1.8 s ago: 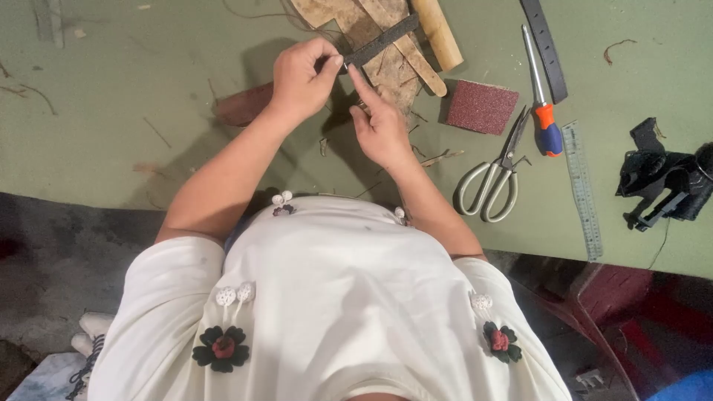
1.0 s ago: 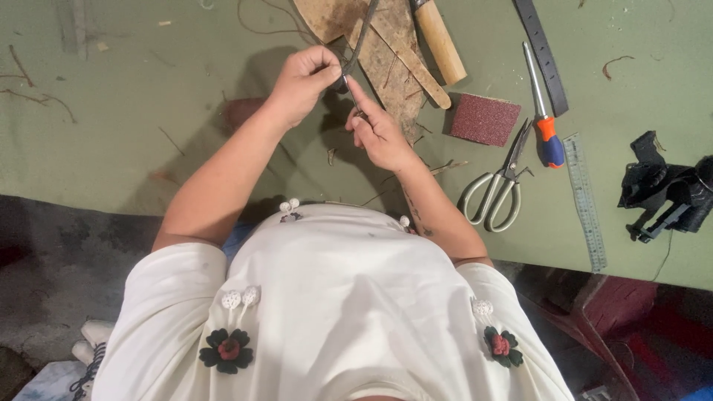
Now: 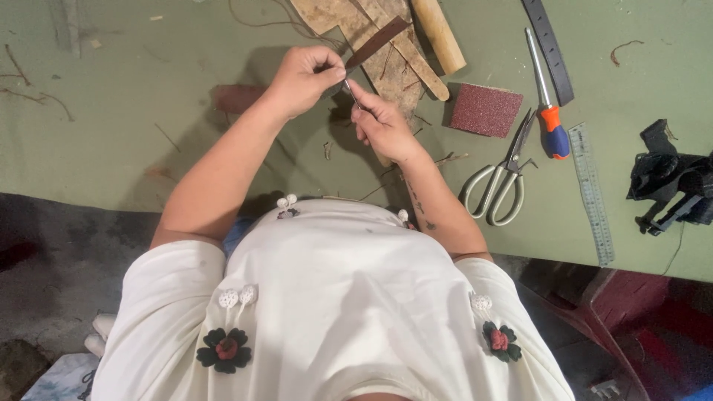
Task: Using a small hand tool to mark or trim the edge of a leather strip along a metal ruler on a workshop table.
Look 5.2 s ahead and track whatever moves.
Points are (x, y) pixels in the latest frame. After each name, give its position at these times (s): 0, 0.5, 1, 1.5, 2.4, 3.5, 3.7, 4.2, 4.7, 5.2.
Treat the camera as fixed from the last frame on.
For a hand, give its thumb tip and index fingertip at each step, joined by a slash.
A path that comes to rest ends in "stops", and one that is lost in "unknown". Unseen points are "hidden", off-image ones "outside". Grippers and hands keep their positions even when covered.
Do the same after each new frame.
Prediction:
brown leather strip with gray backing: (325, 85) (315, 92) (309, 91) (313, 89) (329, 88) (335, 72) (291, 55) (344, 71) (379, 124) (379, 110)
stitching awl with brass collar: (359, 107) (351, 106) (347, 104) (349, 102) (378, 101) (543, 105) (543, 119) (438, 114) (406, 135) (424, 123)
long brown thread: (256, 25) (256, 25) (256, 25) (256, 25) (355, 66) (447, 83) (429, 73) (393, 37) stops
left hand: (343, 71)/(341, 77) (336, 72)/(329, 75) (329, 69)/(320, 72) (327, 59)/(320, 67) (330, 66)/(329, 74) (326, 62)/(319, 74) (284, 43)/(276, 47) (332, 72)/(337, 43) (353, 111)/(360, 110) (305, 83)/(320, 73)
right hand: (355, 112)/(348, 81) (346, 112)/(340, 82) (342, 108)/(333, 79) (336, 110)/(340, 72) (366, 99)/(361, 88) (528, 96)/(541, 67) (526, 115)/(535, 98) (395, 123)/(431, 59) (371, 145)/(384, 100) (387, 142)/(401, 90)

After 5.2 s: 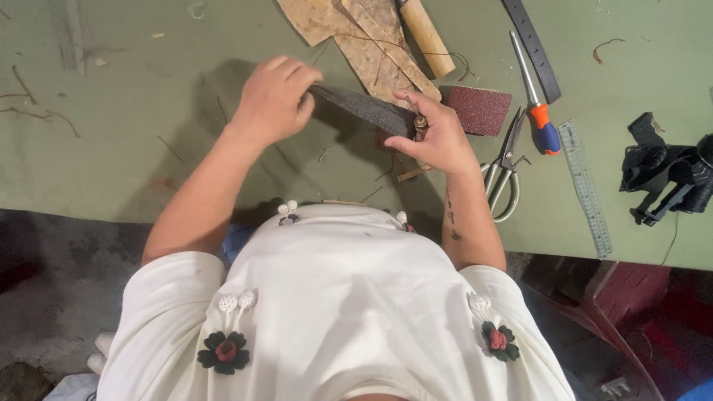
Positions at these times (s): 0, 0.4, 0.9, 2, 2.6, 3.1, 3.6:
brown leather strip with gray backing: (377, 113) (362, 99) (374, 99) (362, 70) (362, 69) (365, 66) (377, 68)
stitching awl with brass collar: (420, 123) (417, 113) (429, 112) (351, 122) (348, 118) stops
long brown thread: (384, 42) (329, 55) (314, 61) (374, 53) stops
left hand: (304, 90)/(318, 80) (239, 83)/(248, 75) (219, 76)/(221, 71) (316, 66)/(321, 73) (317, 69)/(326, 70) (326, 74)/(328, 70) (333, 74)/(330, 73)
right hand: (386, 142)/(397, 92) (396, 122)/(397, 85) (414, 117)/(412, 85) (349, 129)/(348, 101) (346, 125)/(344, 96) (345, 119)/(343, 91) (348, 119)/(343, 92)

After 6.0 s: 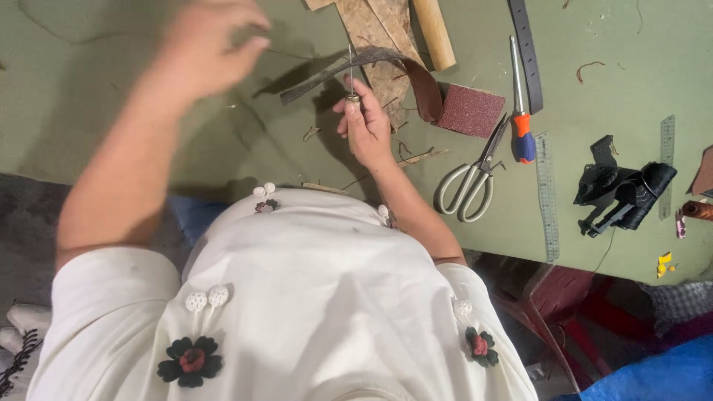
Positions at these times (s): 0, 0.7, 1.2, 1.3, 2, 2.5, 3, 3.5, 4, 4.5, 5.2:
brown leather strip with gray backing: (373, 55) (376, 54) (379, 52) (379, 51) (387, 56) (387, 61) (383, 60) (383, 62) (381, 39) (385, 44) (385, 47)
stitching awl with brass collar: (352, 99) (350, 99) (354, 97) (354, 95) (358, 98) (358, 103) (357, 104) (361, 110) (363, 92) stops
long brown thread: (123, 33) (128, 29) (182, 36) stops
left hand: (290, 50)/(295, 40) (344, 33)/(342, 42) (299, 45)/(301, 30) (334, 65)/(337, 39) (347, 65)/(346, 58) (351, 67)/(350, 69) (346, 54)/(341, 64) (348, 58)/(346, 67) (342, 47)/(347, 51) (347, 54)/(351, 55) (346, 58)/(347, 60)
right hand: (350, 105)/(350, 79) (346, 106)/(348, 80) (349, 101)/(349, 77) (348, 98)/(349, 76) (352, 101)/(357, 78) (355, 102)/(354, 84) (351, 106)/(356, 73) (357, 115)/(357, 81) (362, 94)/(358, 70) (364, 99)/(358, 84) (368, 99)/(360, 87)

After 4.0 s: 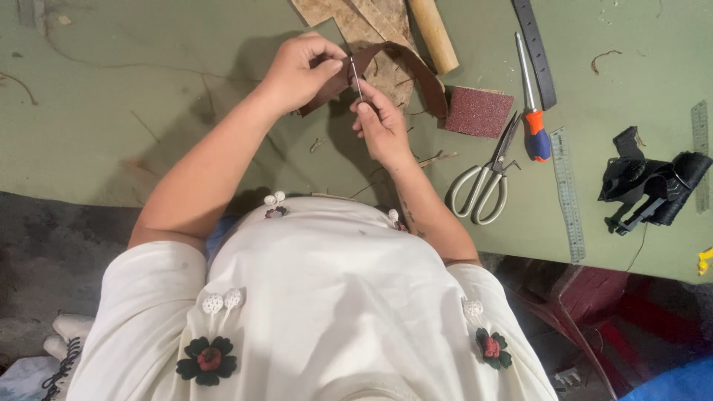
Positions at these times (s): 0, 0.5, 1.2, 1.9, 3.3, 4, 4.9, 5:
brown leather strip with gray backing: (377, 50) (381, 55) (382, 57) (382, 58) (164, 13) (302, 69) (291, 64) (291, 65)
stitching awl with brass collar: (363, 102) (363, 105) (367, 106) (365, 103) (513, 133) (380, 114) (385, 123) (360, 135)
left hand: (339, 61)/(345, 64) (344, 67)/(348, 68) (344, 71)/(345, 73) (346, 73)/(344, 76) (170, 6)/outside (324, 97)/(326, 95) (323, 72)/(323, 82) (322, 71)/(324, 79)
right hand: (361, 105)/(357, 82) (363, 110)/(357, 95) (367, 109)/(360, 98) (364, 105)/(358, 96) (519, 103)/(530, 85) (356, 115)/(363, 84) (374, 130)/(387, 101) (355, 143)/(359, 113)

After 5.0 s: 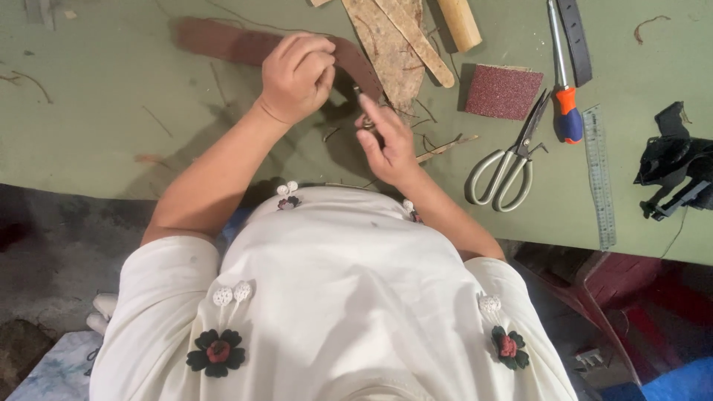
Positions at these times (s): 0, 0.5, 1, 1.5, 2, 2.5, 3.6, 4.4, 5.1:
brown leather strip with gray backing: (292, 49) (293, 51) (292, 51) (300, 49) (307, 45) (312, 47) (301, 63) (310, 62) (316, 68)
stitching awl with brass collar: (368, 121) (364, 114) (363, 113) (360, 94) (357, 86) (359, 89) (361, 98) (362, 94) (359, 93)
long brown thread: (247, 21) (247, 21) (247, 21) (247, 21) (247, 21) (247, 21) (247, 21) (223, 31) (313, 15)
left hand: (325, 54)/(328, 63) (320, 54)/(337, 62) (338, 61)/(342, 65) (333, 58)/(339, 40) (343, 36)/(344, 31) (345, 42)/(344, 51) (339, 74)/(336, 63) (344, 50)/(341, 58) unknown
right hand: (363, 130)/(366, 98) (359, 123)/(362, 92) (359, 122)/(363, 92) (353, 99)/(357, 69) (355, 92)/(355, 61) (353, 95)/(355, 60) (357, 104)/(356, 75) (356, 100)/(358, 74) (353, 97)/(350, 73)

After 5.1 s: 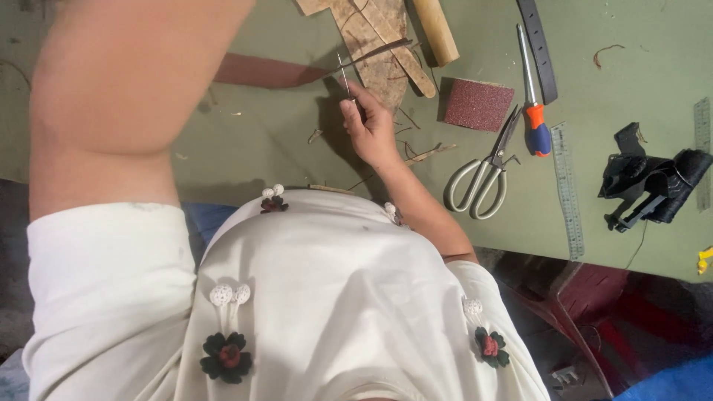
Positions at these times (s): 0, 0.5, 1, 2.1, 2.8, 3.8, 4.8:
brown leather strip with gray backing: (312, 75) (310, 76) (307, 76) (311, 75) (316, 85) (317, 92) (322, 81)
long brown thread: (313, 19) (354, 18) (355, 17) (370, 23) (375, 26) stops
right hand: (346, 103)/(344, 81) (348, 107)/(348, 84) (348, 107)/(349, 82) (352, 113)/(354, 90) (354, 115)/(355, 90) (353, 118)/(355, 94) (348, 112)/(353, 81)

